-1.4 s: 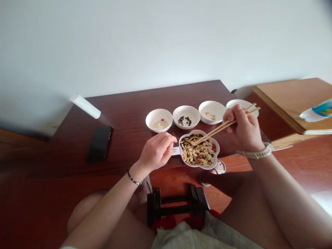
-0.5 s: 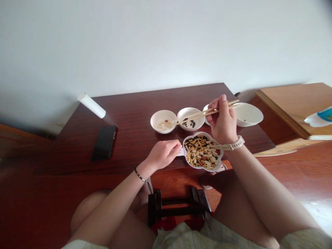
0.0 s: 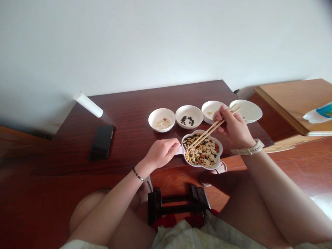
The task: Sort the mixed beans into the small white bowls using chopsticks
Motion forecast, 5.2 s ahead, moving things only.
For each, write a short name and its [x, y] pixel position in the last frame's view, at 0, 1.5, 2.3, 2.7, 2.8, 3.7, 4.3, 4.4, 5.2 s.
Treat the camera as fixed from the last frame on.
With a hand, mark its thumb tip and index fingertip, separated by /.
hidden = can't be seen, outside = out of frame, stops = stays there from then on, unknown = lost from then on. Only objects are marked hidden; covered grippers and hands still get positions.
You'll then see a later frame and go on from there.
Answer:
pair of wooden chopsticks: [214, 127] [213, 129] [228, 115] [241, 112] [241, 112] [271, 114] [298, 115] [300, 114] [291, 114]
small white bowl of black beans: [189, 117] [189, 117] [189, 117] [189, 117] [189, 117] [189, 117] [193, 115] [193, 114] [196, 110]
left hand: [180, 145]/[176, 152] [180, 145]/[176, 152] [180, 145]/[176, 152] [183, 152]/[180, 154] [183, 153]/[180, 154] [186, 139]/[185, 134] [213, 128]/[207, 103] [212, 127]/[208, 101] [214, 122]/[208, 95]
right hand: [223, 104]/[220, 120] [218, 106]/[218, 122] [247, 94]/[237, 111] [261, 92]/[249, 110] [262, 93]/[249, 110] [304, 92]/[283, 111] outside/[308, 111] outside/[308, 110] outside/[304, 110]

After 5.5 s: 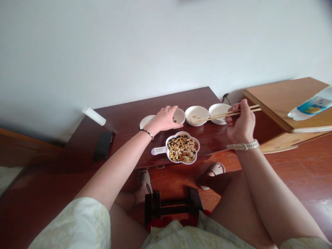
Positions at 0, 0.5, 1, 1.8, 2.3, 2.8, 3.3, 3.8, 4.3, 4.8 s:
pair of wooden chopsticks: [228, 115] [226, 114] [224, 115] [218, 116] [201, 123] [191, 126] [199, 122] [191, 123] stops
purple flower-shaped scoop of mixed beans: [183, 148] [183, 148] [182, 147] [155, 146] [151, 151] [154, 155] [159, 156] [161, 156] [163, 156] [164, 154]
left hand: [182, 127]/[178, 107] [182, 130]/[178, 110] [167, 147]/[165, 145] [136, 143]/[130, 153] [131, 147]/[124, 157] [134, 150]/[128, 160] [139, 150]/[132, 159] [143, 150]/[134, 159] [144, 150]/[135, 158] [145, 149]/[138, 157]
right hand: [245, 97]/[236, 111] [241, 98]/[234, 111] [238, 98]/[231, 112] [230, 101]/[225, 114] [208, 107]/[205, 119] [195, 112]/[193, 123] [204, 107]/[202, 119] [195, 110]/[195, 121] [196, 110]/[195, 121] [199, 110]/[197, 121]

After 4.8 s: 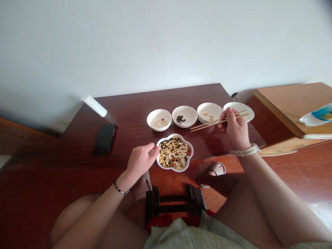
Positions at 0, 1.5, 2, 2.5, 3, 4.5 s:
pair of wooden chopsticks: [219, 121] [207, 132] [202, 132] [203, 128] [202, 128] [199, 130]
purple flower-shaped scoop of mixed beans: [174, 153] [189, 145] stops
left hand: [158, 148]/[150, 157] [174, 143]/[172, 146] [171, 140]/[170, 144] [168, 142]/[166, 142] [167, 141]/[168, 142] [172, 142]/[172, 144]
right hand: [229, 106]/[222, 119] [215, 115]/[213, 127] [210, 116]/[208, 129] [209, 111]/[209, 125] [208, 112]/[208, 125] [205, 114]/[204, 127]

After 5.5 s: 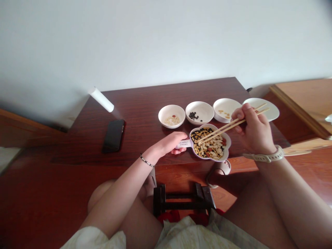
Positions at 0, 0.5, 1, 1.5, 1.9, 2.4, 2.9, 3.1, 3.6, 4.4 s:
pair of wooden chopsticks: [232, 124] [221, 108] [231, 121] [238, 125] [239, 125] [244, 119] [222, 104] [227, 109] [237, 125] [235, 125]
left hand: [189, 137]/[186, 144] [188, 134]/[186, 144] [184, 138]/[186, 142] [184, 138]/[188, 140] [183, 140]/[188, 139] stops
right hand: [245, 103]/[242, 119] [242, 88]/[232, 105] [244, 99]/[242, 114] [247, 104]/[244, 119] [246, 105]/[242, 122] [257, 98]/[253, 115] [245, 82]/[230, 101] [245, 89]/[235, 106] [246, 105]/[242, 119] [246, 105]/[241, 121]

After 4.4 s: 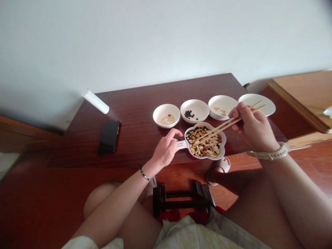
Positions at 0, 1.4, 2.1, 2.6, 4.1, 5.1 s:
pair of wooden chopsticks: [229, 122] [221, 125] [221, 125] [224, 115] [186, 127] [182, 129]
purple flower-shaped scoop of mixed beans: [205, 141] [206, 141] [206, 141] [206, 141] [200, 145] [198, 146]
small pale seed: hidden hidden hidden [188, 134] [154, 141] [154, 141]
left hand: [176, 141]/[182, 138] [181, 140]/[183, 138] [178, 141]/[183, 137] [179, 141]/[183, 138] [187, 155]/[183, 149] [185, 155]/[182, 149]
right hand: [239, 102]/[235, 118] [230, 105]/[225, 121] [230, 105]/[225, 122] [239, 92]/[234, 109] [188, 115]/[188, 128] [182, 118]/[184, 129]

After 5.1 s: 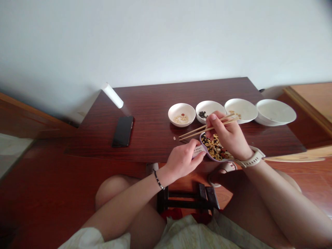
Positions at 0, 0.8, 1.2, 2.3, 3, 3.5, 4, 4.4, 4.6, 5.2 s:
pair of wooden chopsticks: [209, 127] [207, 129] [218, 119] [164, 122] [209, 106] [254, 122] [265, 123] [260, 123] [257, 123] [258, 106]
purple flower-shaped scoop of mixed beans: [218, 145] [219, 145] [218, 145] [215, 149] [215, 151] [226, 145] [229, 141] [228, 141] [227, 142] [225, 142]
small pale seed: [174, 138] [174, 138] [167, 128] [152, 132] [172, 115] hidden hidden hidden hidden hidden
left hand: [204, 153]/[200, 147] [204, 153]/[200, 146] [204, 154]/[200, 148] [198, 156]/[192, 147] [199, 155]/[194, 148] [205, 150]/[202, 144] [209, 149]/[206, 142] [206, 148]/[204, 142] stops
right hand: [211, 116]/[209, 127] [213, 118]/[209, 130] [234, 103]/[226, 117] [160, 108]/[167, 119] [218, 83]/[216, 100] [266, 99]/[263, 113] [275, 102]/[266, 117] [269, 104]/[262, 119] [267, 104]/[261, 118] [287, 83]/[275, 101]

